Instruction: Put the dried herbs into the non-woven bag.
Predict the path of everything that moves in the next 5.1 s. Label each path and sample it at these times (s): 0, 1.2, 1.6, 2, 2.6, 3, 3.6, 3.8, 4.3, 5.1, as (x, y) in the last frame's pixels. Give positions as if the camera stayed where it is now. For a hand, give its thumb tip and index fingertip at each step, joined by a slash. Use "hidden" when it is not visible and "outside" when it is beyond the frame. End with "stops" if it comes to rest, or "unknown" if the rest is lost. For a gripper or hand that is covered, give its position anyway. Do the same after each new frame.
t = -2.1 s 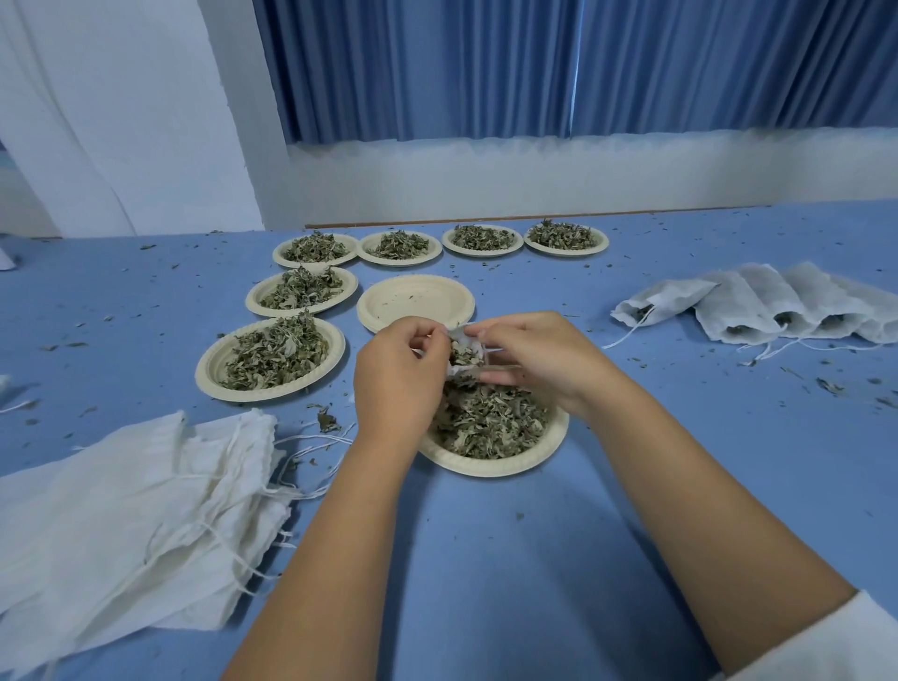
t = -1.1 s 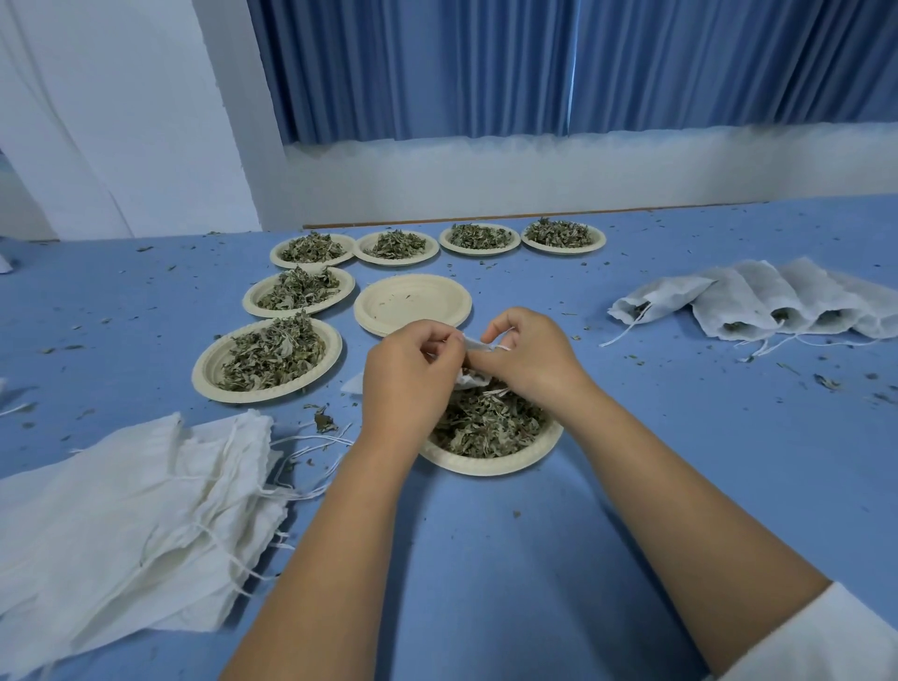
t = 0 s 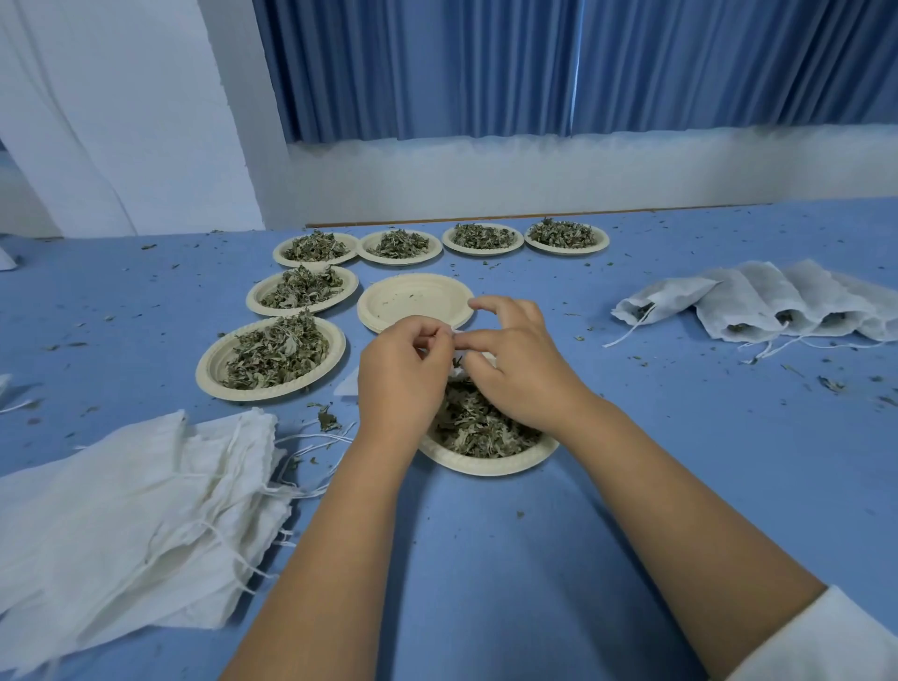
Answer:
white non-woven drawstring bag: (460, 365) (438, 346) (432, 341) (423, 343) (427, 344) (440, 347) (442, 373) (443, 378) (359, 351) (455, 368)
clump of dried herbs: hidden (463, 400) (465, 373) (468, 363) (477, 339) (480, 298) (449, 342) (453, 351) (480, 367) (458, 354)
left hand: (444, 331)/(460, 333) (403, 322)/(411, 323) (399, 320)/(408, 321) (389, 319)/(401, 320) (394, 318)/(404, 321) (413, 322)/(422, 324) (421, 328)/(434, 328) (423, 329)/(436, 331) (459, 344)/(468, 349) (440, 324)/(454, 326)
right hand: (467, 348)/(441, 347) (460, 420)/(450, 402) (461, 372)/(465, 358) (472, 358)/(474, 348) (484, 342)/(484, 331) (486, 301)/(495, 290) (454, 356)/(452, 344) (456, 371)/(451, 361) (463, 381)/(461, 377) (451, 330)/(451, 337)

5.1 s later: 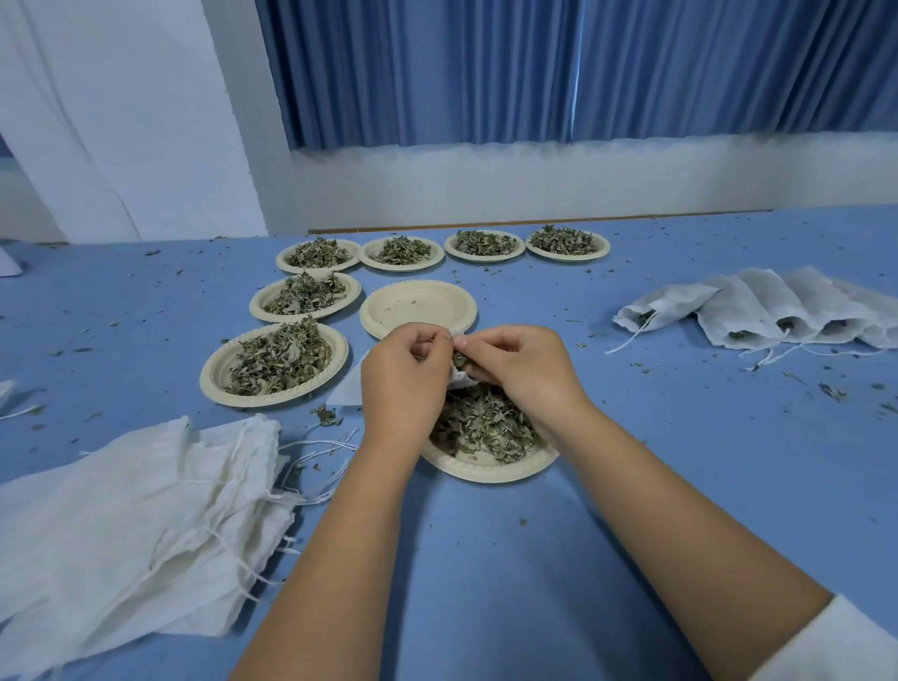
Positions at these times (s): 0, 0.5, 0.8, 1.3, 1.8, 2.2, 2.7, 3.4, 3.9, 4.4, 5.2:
white non-woven drawstring bag: (457, 375) (459, 374) (451, 366) (446, 361) (464, 367) (465, 361) (476, 376) (462, 363) (443, 346) (423, 336) (463, 364)
clump of dried herbs: (460, 361) (452, 353) (447, 349) (444, 347) hidden hidden hidden hidden hidden hidden hidden
clump of dried herbs: hidden hidden hidden hidden hidden hidden hidden hidden (489, 395) (497, 369) (489, 322)
left hand: (443, 331)/(456, 333) (449, 334)/(463, 336) (427, 331)/(441, 333) (417, 328)/(433, 323) (446, 331)/(460, 332) (441, 329)/(453, 331) (469, 339)/(481, 343) (443, 329)/(457, 331) (413, 315)/(424, 321) (387, 304)/(402, 312) (449, 325)/(454, 337)
right hand: (454, 337)/(454, 344) (459, 362)/(455, 355) (464, 341)/(449, 333) (464, 340)/(472, 344) (462, 364)/(481, 371) (464, 341)/(472, 347) (467, 359)/(487, 370) (453, 356)/(454, 355) (472, 423)/(469, 379) (477, 386)/(482, 358) (473, 317)/(490, 300)

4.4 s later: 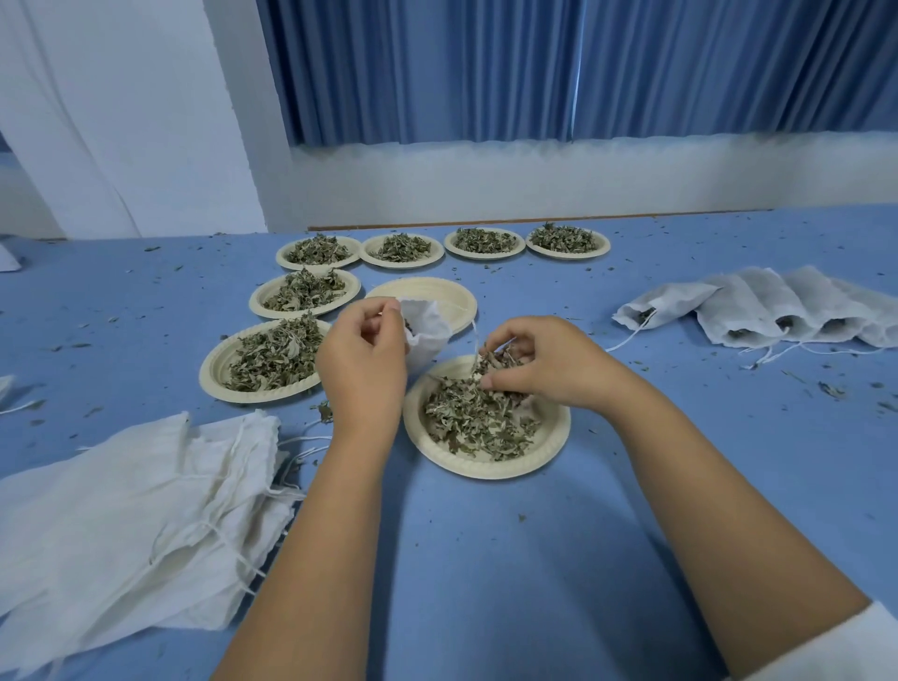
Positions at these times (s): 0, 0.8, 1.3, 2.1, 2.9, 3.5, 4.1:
white non-woven drawstring bag: (424, 333) (463, 361) (453, 369) (462, 373) (468, 375) (462, 360) (457, 361)
clump of dried herbs: (497, 366) (490, 319) (470, 337) (469, 357) (465, 357) (461, 358) (461, 348)
left hand: (388, 301)/(403, 309) (449, 322)/(454, 334) (433, 318)/(445, 333) (451, 331)/(460, 340) (458, 334)/(473, 336) (438, 322)/(449, 332) (437, 322)/(451, 328)
right hand: (477, 383)/(482, 355) (473, 314)/(490, 297) (451, 342)/(462, 327) (470, 351)/(474, 343) (471, 367)/(468, 380) (500, 329)/(495, 312) (465, 337)/(470, 326)

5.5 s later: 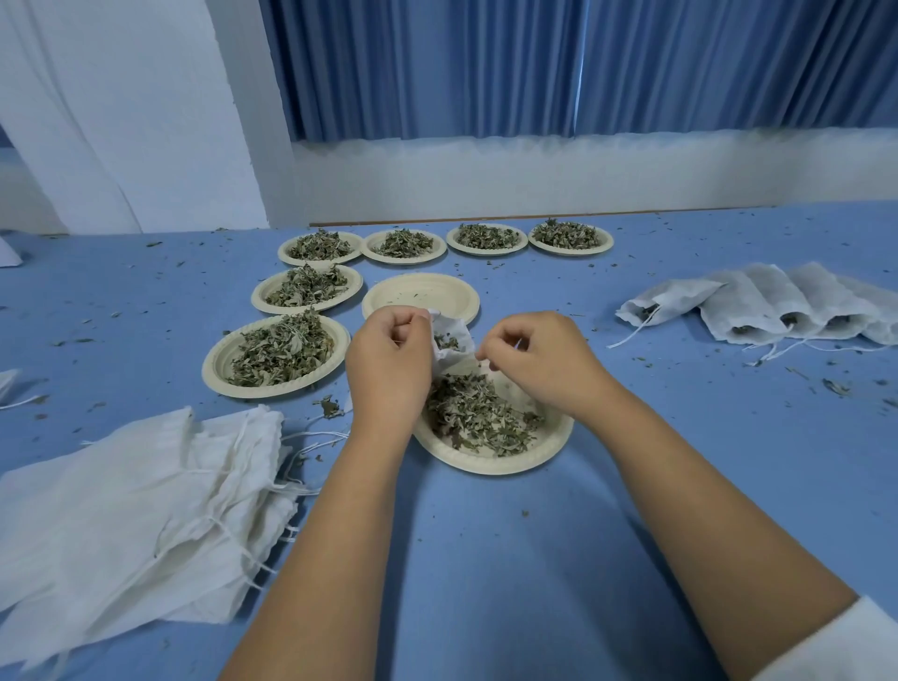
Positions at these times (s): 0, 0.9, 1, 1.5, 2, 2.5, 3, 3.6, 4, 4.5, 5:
white non-woven drawstring bag: (449, 343) (441, 339) (442, 339) (449, 341) (459, 362) (469, 376) (464, 372) (364, 372) (470, 372) stops
clump of dried herbs: hidden (461, 404) (461, 387) (499, 323) (475, 339) (479, 350) (473, 351) (480, 353) (474, 354) (469, 361) hidden
left hand: (420, 313)/(433, 320) (408, 307)/(422, 317) (409, 307)/(422, 316) (422, 312)/(434, 322) (441, 320)/(454, 326) (459, 332)/(471, 339) (446, 330)/(461, 338) (468, 334)/(479, 340) (456, 329)/(467, 337) (445, 325)/(459, 333) (453, 330)/(467, 334)
right hand: (487, 344)/(480, 360) (450, 421)/(439, 405) (455, 398)/(447, 382) (484, 326)/(490, 308) (464, 352)/(476, 336) (471, 374)/(471, 372) (467, 329)/(475, 341) (485, 371)/(477, 374) (477, 328)/(480, 335) (462, 349)/(475, 333) (470, 348)/(456, 343)

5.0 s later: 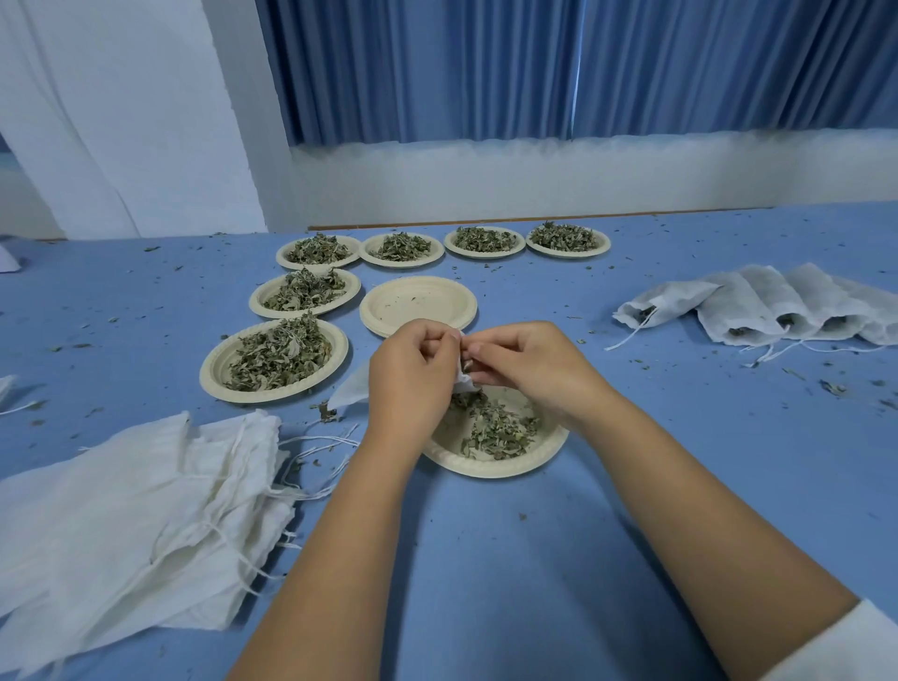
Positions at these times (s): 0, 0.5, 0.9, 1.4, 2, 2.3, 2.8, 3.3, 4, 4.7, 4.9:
white non-woven drawstring bag: (463, 372) (470, 364) (481, 365) (475, 365) (440, 340) (440, 335) (439, 321) (454, 336) (459, 343) (457, 345) (463, 351)
clump of dried herbs: hidden hidden hidden hidden hidden hidden hidden hidden (474, 431) (496, 336) (483, 328)
left hand: (450, 333)/(464, 337) (453, 323)/(464, 330) (467, 336)/(483, 339) (458, 329)/(471, 332) (400, 308)/(414, 314) (393, 307)/(408, 311) (399, 299)/(413, 308) (416, 312)/(429, 321) (425, 315)/(436, 324) (427, 314)/(439, 320) (442, 317)/(453, 322)
right hand: (467, 352)/(453, 346) (456, 360)/(457, 359) (460, 364)/(469, 374) (467, 381)/(462, 373) (498, 327)/(490, 311) (519, 341)/(501, 334) (453, 397)/(435, 391) (477, 408)/(445, 419) (458, 454)/(439, 431) (483, 348)/(481, 331) (472, 335)/(471, 320)

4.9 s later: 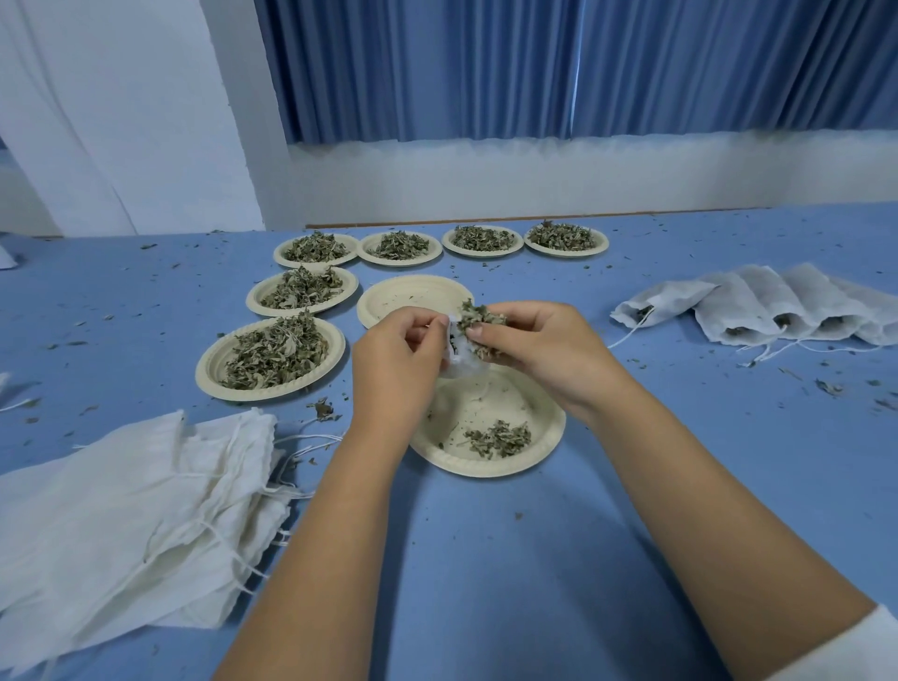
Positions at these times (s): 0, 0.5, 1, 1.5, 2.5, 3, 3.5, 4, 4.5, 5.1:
white non-woven drawstring bag: (460, 350) (470, 365) (471, 365) (470, 360) (451, 345) (448, 344) (449, 345) (444, 344) (457, 357) (465, 361)
clump of dried herbs: (480, 327) (490, 364) (478, 354) hidden hidden hidden hidden hidden hidden hidden
clump of dried herbs: (498, 440) (498, 440) (498, 440) (498, 440) (471, 442) (460, 433) (453, 438) (462, 375) hidden hidden
left hand: (439, 315)/(449, 320) (464, 332)/(477, 341) (460, 332)/(473, 339) (456, 333)/(470, 339) (420, 319)/(431, 328) (415, 319)/(428, 326) (416, 318)/(427, 327) (418, 316)/(428, 326) (444, 331)/(460, 334) (455, 331)/(469, 337)
right hand: (469, 334)/(468, 319) (484, 374)/(469, 380) (479, 351)/(478, 345) (471, 354)/(466, 342) (466, 445)/(457, 416) (458, 451)/(430, 413) (443, 448)/(431, 451) (458, 374)/(448, 370) (456, 358)/(450, 344) (468, 360)/(456, 361)

